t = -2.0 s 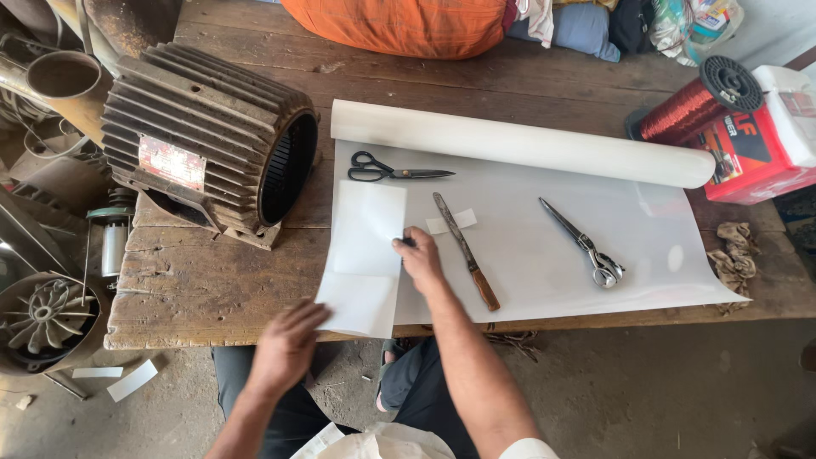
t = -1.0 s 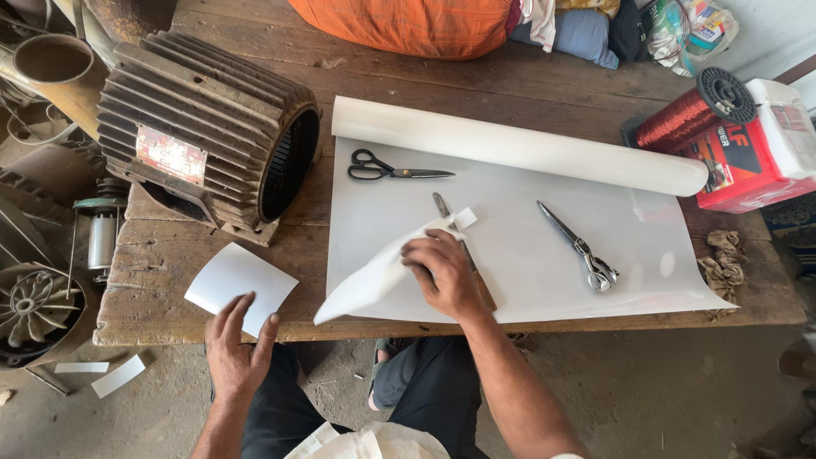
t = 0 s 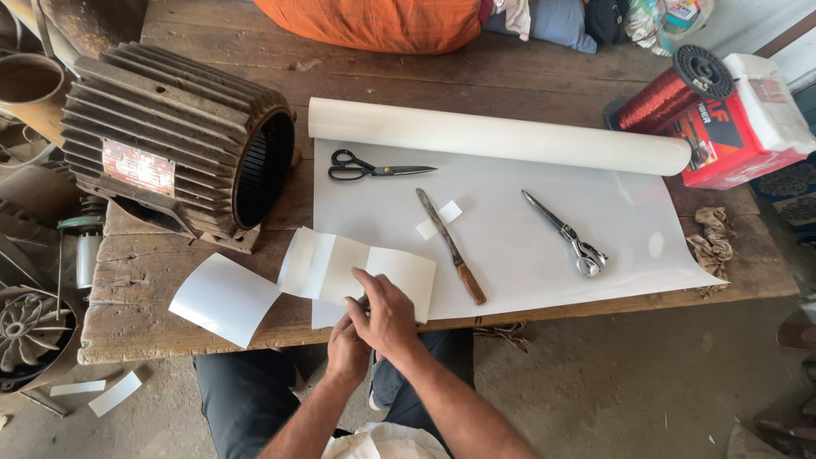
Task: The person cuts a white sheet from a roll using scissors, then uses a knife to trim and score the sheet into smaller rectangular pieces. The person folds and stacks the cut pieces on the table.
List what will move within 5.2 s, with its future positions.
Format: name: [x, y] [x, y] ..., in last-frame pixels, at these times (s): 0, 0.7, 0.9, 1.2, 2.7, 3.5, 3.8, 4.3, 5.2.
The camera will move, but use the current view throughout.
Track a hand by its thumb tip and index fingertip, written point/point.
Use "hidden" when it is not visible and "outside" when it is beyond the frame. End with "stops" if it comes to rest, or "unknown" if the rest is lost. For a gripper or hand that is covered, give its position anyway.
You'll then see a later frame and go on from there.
left hand: [363, 318]/[371, 299] [310, 314]/[293, 275] [316, 319]/[312, 280] [313, 321]/[310, 282] [344, 332]/[348, 295] [337, 321]/[337, 284] [340, 289]/[304, 250] [346, 303]/[320, 275] [288, 328]/[235, 292]
right hand: [348, 300]/[358, 271] [389, 318]/[400, 298] [390, 319]/[399, 299] [389, 318]/[399, 299] [399, 307]/[409, 287] [366, 346]/[397, 301] stops

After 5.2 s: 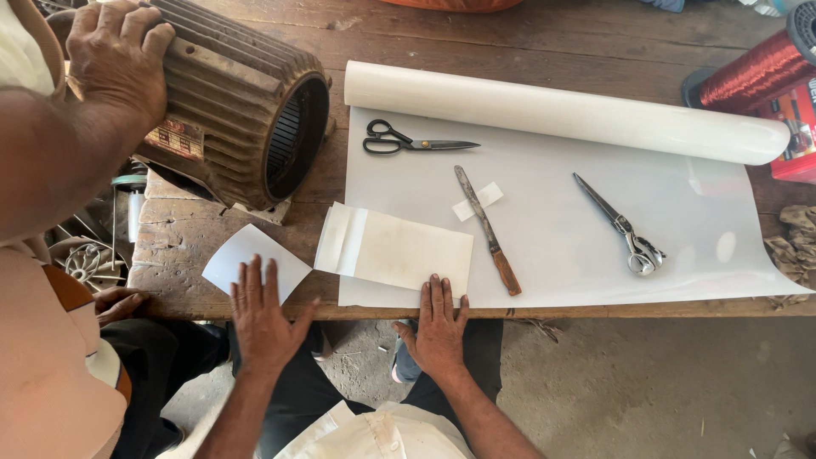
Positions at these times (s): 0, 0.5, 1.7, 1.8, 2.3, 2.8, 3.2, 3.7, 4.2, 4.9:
small square white sheet: [256, 265] [256, 265] [256, 265] [256, 265] [256, 265] [268, 280] [282, 279] [361, 330] [355, 326] [280, 297]
left hand: [316, 299]/[267, 259] [312, 307]/[263, 272] [325, 302]/[280, 260] [311, 302]/[260, 262] [301, 306]/[254, 266] [246, 294]/[239, 283] [246, 297]/[242, 287] [325, 311]/[323, 289] [347, 321]/[344, 306] [267, 287]/[268, 281]
right hand: [395, 326]/[429, 286] [394, 326]/[429, 286] [394, 323]/[428, 284] [395, 320]/[428, 284] [404, 319]/[433, 283] [405, 328]/[414, 306] [407, 307]/[415, 288] [391, 320]/[393, 307] [386, 331]/[389, 319] [419, 286]/[436, 251]

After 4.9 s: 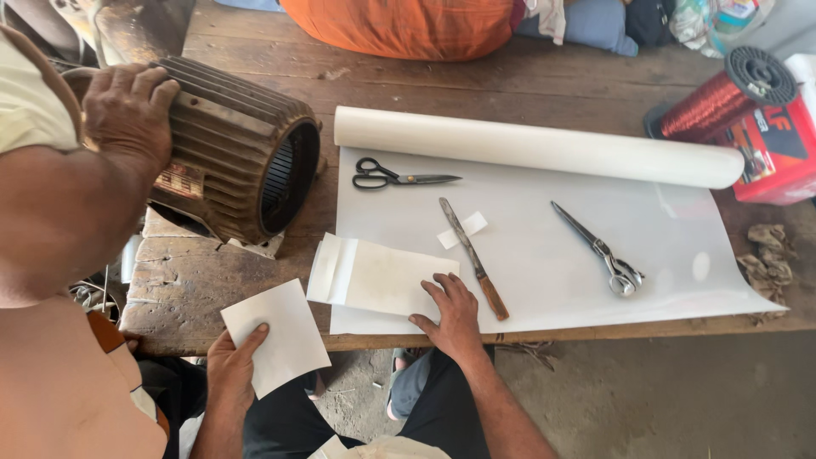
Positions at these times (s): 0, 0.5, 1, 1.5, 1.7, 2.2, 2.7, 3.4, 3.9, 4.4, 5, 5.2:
long folded white sheet: [384, 277] [422, 247] [443, 237] [442, 240] [442, 240] [442, 240] [442, 240] [448, 242] [431, 284] stops
small square white sheet: [275, 337] [266, 335] [296, 335] [343, 337] [342, 328] [349, 301] [442, 246] [452, 256] [441, 276] [427, 292] [435, 283] [439, 299]
left hand: [263, 327]/[264, 321] [249, 334]/[249, 324] [284, 337]/[280, 328] [329, 330]/[322, 312] [330, 320]/[323, 301] [333, 308]/[329, 298] [367, 301]/[350, 271] [428, 260]/[419, 237] [423, 297]/[403, 270] [413, 312]/[404, 281] [414, 311]/[395, 274] [412, 308]/[394, 265]
right hand: [411, 318]/[425, 283] [440, 290]/[462, 259] [451, 283]/[471, 259] [376, 329]/[379, 309] [375, 317]/[377, 300] [392, 299]/[392, 295] [480, 251]/[478, 249] [480, 256]/[486, 254] [463, 291]/[472, 299] [450, 320]/[457, 317] [466, 297]/[467, 290] [463, 279]/[464, 270]

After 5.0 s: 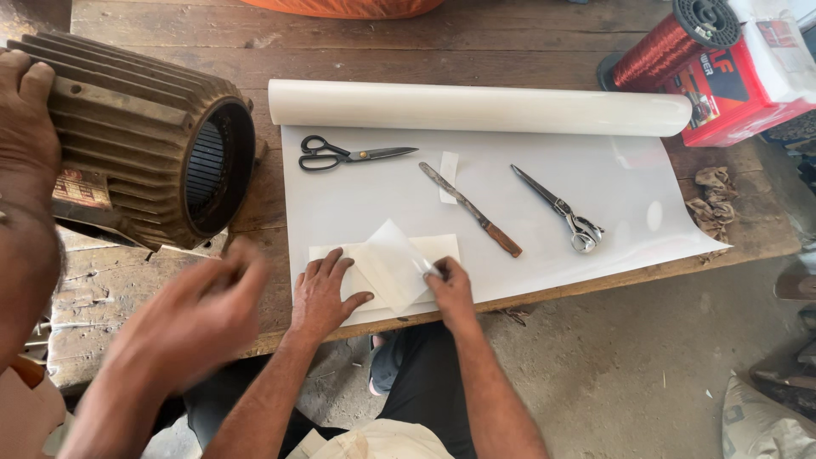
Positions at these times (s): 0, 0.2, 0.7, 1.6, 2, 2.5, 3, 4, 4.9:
small square white sheet: [393, 265] [398, 282] [383, 274] [387, 274] stops
left hand: [372, 298]/[349, 261] [369, 296]/[346, 251] [368, 303]/[356, 266] [365, 307]/[355, 268] stops
right hand: [425, 277]/[426, 270] [421, 259]/[422, 249] [415, 245]/[420, 242] [409, 253]/[419, 242] [416, 258]/[419, 246] stops

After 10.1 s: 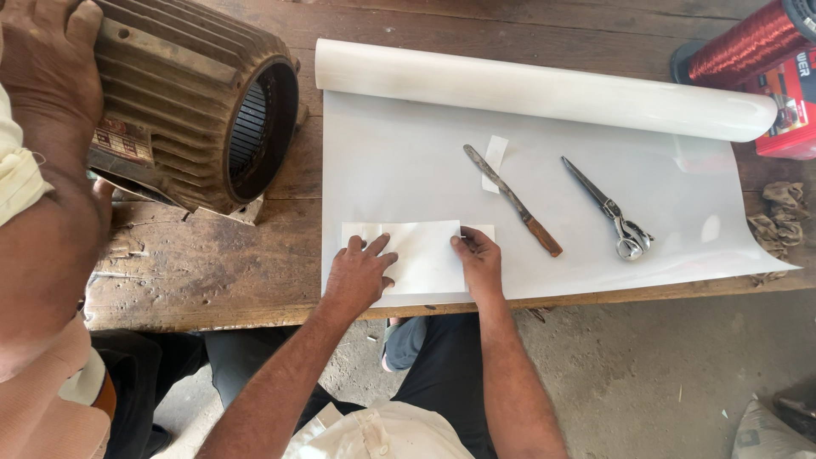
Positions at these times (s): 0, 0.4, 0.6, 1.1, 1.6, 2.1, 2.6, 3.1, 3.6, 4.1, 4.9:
small square white sheet: [421, 258] [406, 254] [398, 244] [399, 251] [397, 254] [403, 252] stops
left hand: [390, 287]/[393, 256] [395, 283]/[404, 255] [390, 289]/[377, 279] [382, 277]/[383, 263] [393, 279]/[390, 251] [395, 265]/[393, 239] [405, 269]/[404, 247] [408, 273]/[402, 251] stops
right hand: [454, 240]/[454, 230] [431, 262]/[432, 246] [406, 264]/[413, 241] [402, 260]/[409, 248] [408, 255]/[412, 245] [415, 254]/[413, 238] [415, 254]/[415, 243] [421, 237]/[423, 222] stops

